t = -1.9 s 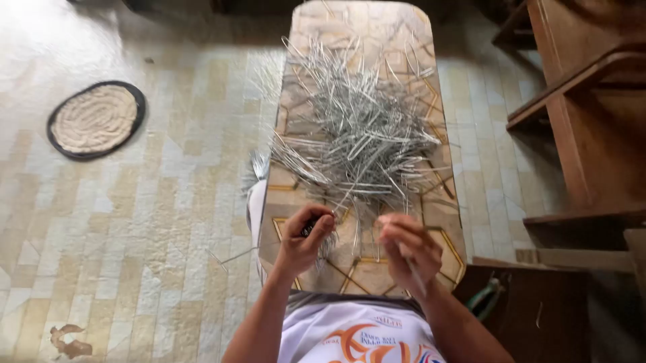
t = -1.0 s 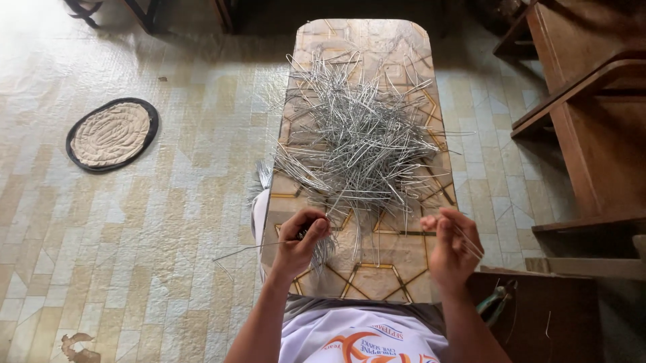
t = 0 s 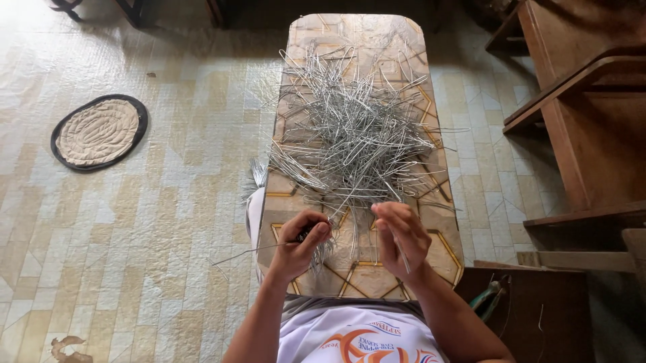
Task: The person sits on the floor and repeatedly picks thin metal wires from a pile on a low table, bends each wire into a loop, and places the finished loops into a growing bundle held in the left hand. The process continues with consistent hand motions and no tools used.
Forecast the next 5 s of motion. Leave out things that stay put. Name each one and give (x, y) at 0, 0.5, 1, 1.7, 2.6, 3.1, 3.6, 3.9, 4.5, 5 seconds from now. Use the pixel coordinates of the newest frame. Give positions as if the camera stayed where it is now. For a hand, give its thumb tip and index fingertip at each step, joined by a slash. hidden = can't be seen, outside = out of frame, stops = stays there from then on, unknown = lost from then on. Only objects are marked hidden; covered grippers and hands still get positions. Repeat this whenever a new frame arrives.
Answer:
bundle of wire loops on a long wire: (315, 239) (318, 245) (324, 243) (360, 221) (371, 219) (368, 215) (364, 212) (362, 214) (356, 225) (360, 227)
left hand: (327, 224)/(331, 228) (337, 235)/(339, 233) (286, 227)/(330, 217) (336, 228)/(336, 216) (324, 214)/(340, 220) (338, 216)/(343, 216) (344, 218)/(344, 216) (342, 218)/(343, 219) (375, 233)/(371, 207) (373, 231)/(374, 212)
right hand: (379, 222)/(375, 211) (387, 238)/(385, 221) (353, 245)/(344, 244) (389, 223)/(378, 224) (421, 223)/(408, 224) (394, 218)/(398, 211) (384, 207)/(390, 207) (381, 210)/(391, 212) (380, 223)/(391, 225) (389, 222)/(399, 222)

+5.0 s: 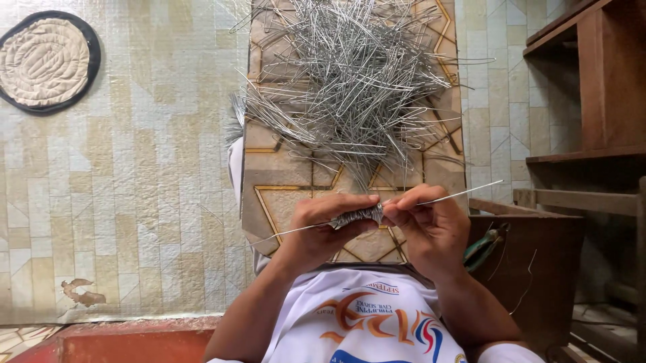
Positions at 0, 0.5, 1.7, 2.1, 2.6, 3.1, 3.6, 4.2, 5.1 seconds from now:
left hand: (374, 224)/(376, 203) (375, 223)/(372, 205) (369, 224)/(361, 206) (372, 226)/(372, 206) (368, 223)/(358, 213) (370, 229)/(359, 216) (371, 246)/(368, 192) (353, 269)/(372, 200) (378, 233)/(388, 207)
right hand: (393, 207)/(406, 207) (396, 209)/(410, 210) (402, 207)/(416, 206) (407, 207)/(419, 203) (398, 206)/(409, 203) (391, 197)/(404, 198) (389, 200)/(402, 201) (378, 208)/(389, 207) (385, 214)/(394, 215)

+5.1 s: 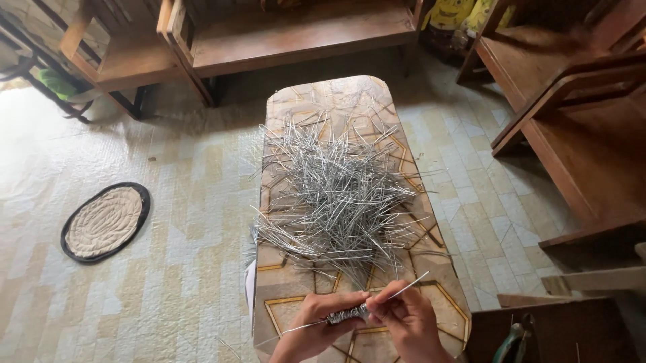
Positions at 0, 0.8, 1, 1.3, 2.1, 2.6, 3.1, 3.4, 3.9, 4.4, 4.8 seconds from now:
bundle of wire loops on a long wire: (347, 315) (354, 312) (353, 310) (353, 311) (343, 318) (337, 320) (334, 317) (332, 318) (339, 320) (339, 321) (336, 325)
left hand: (363, 323)/(369, 298) (366, 327)/(367, 289) (356, 327)/(360, 291) (364, 334)/(365, 289) (356, 328)/(362, 295) (339, 334)/(354, 301) (313, 314)/(344, 293) (339, 338)/(347, 295) (355, 333)/(352, 295) (356, 331)/(356, 295) (354, 330)/(358, 305)
right hand: (370, 306)/(377, 306) (374, 307)/(381, 305) (380, 297)/(387, 293) (372, 305)/(380, 302) (368, 304)/(375, 301) (364, 308)/(372, 301) (363, 309)/(368, 302) (361, 301)/(367, 297) (360, 299)/(368, 297) (361, 300)/(369, 297) (360, 304)/(364, 299)

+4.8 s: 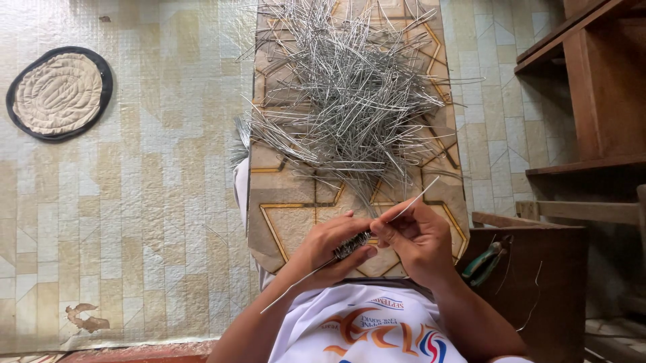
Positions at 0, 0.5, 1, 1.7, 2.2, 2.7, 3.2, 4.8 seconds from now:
bundle of wire loops on a long wire: (350, 245) (343, 245) (337, 240) (330, 237) (329, 237) (331, 237) (329, 238) (324, 246)
thin bent wire loop: hidden hidden hidden (382, 222) (404, 196) (409, 186) hidden hidden
left hand: (373, 253)/(379, 228) (366, 246)/(373, 236) (357, 238)/(363, 232) (350, 233)/(356, 228) (349, 233)/(356, 227) (350, 233)/(357, 227) (348, 235)/(355, 229) (341, 239)/(346, 234)
right hand: (378, 226)/(384, 221) (372, 231)/(376, 223) (386, 223)/(387, 212) (386, 239)/(401, 239) (427, 205)/(434, 211) (426, 185)/(440, 185) (430, 197)/(444, 193) (625, 358)/outside

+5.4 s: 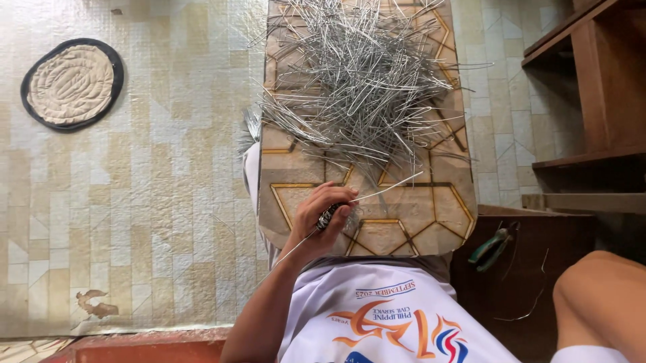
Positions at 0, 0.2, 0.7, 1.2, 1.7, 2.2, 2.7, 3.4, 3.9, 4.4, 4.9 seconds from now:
thin bent wire loop: hidden hidden (420, 103) (448, 89) (410, 173) (414, 188) hidden hidden hidden hidden hidden
thin bent wire loop: hidden hidden hidden hidden hidden hidden hidden hidden (421, 97) (432, 53) (419, 127)
left hand: (347, 209)/(353, 206) (345, 210)/(351, 208) (344, 210)/(350, 208) (343, 209)/(350, 207) (343, 210)/(349, 208) (342, 209)/(350, 208) (338, 206)/(343, 203) (331, 204)/(331, 187) (329, 207)/(337, 184) (328, 206)/(337, 190) (327, 204)/(340, 185)
right hand: (549, 191)/(550, 182) (508, 150)/(508, 141) (432, 119)/(429, 103) (477, 89)/(480, 87) (432, 159)/(433, 153) (412, 178)/(412, 174) (451, 151)/(454, 149) (444, 156)/(444, 163) (432, 98)/(434, 98) (449, 40)/(448, 42) (434, 117)/(432, 112)

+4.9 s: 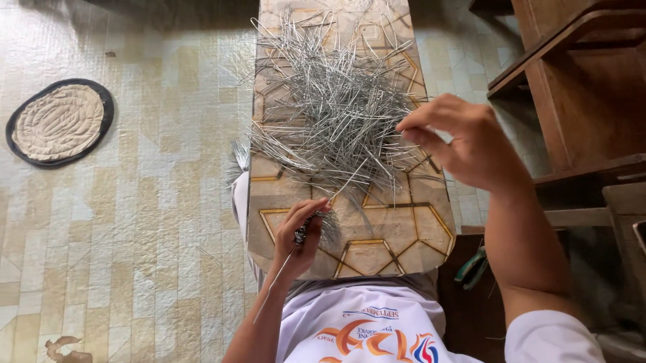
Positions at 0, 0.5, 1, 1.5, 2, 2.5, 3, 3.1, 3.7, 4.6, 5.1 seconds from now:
thin bent wire loop: (392, 144) (365, 176) (359, 185) hidden hidden hidden hidden hidden hidden hidden hidden
thin bent wire loop: hidden hidden hidden hidden (376, 70) (373, 51) (398, 112) (393, 136) (366, 173) hidden hidden
left hand: (315, 220)/(326, 201) (319, 220)/(328, 204) (318, 222)/(322, 197) (316, 221)/(326, 203) (316, 225)/(325, 205) (306, 230)/(325, 212) (311, 224)/(321, 204) (314, 223)/(322, 204) (315, 224)/(324, 207) (313, 222)/(314, 194) (305, 224)/(318, 201)
right hand: (404, 135)/(402, 132) (368, 156)/(360, 163) (376, 178)/(368, 174) (382, 134)/(382, 127) (377, 79)/(381, 81) (381, 50)/(381, 52) (404, 101)/(398, 95) (400, 123)/(391, 122) (365, 154)/(364, 163) (405, 87)/(400, 75) (376, 85)/(373, 74)

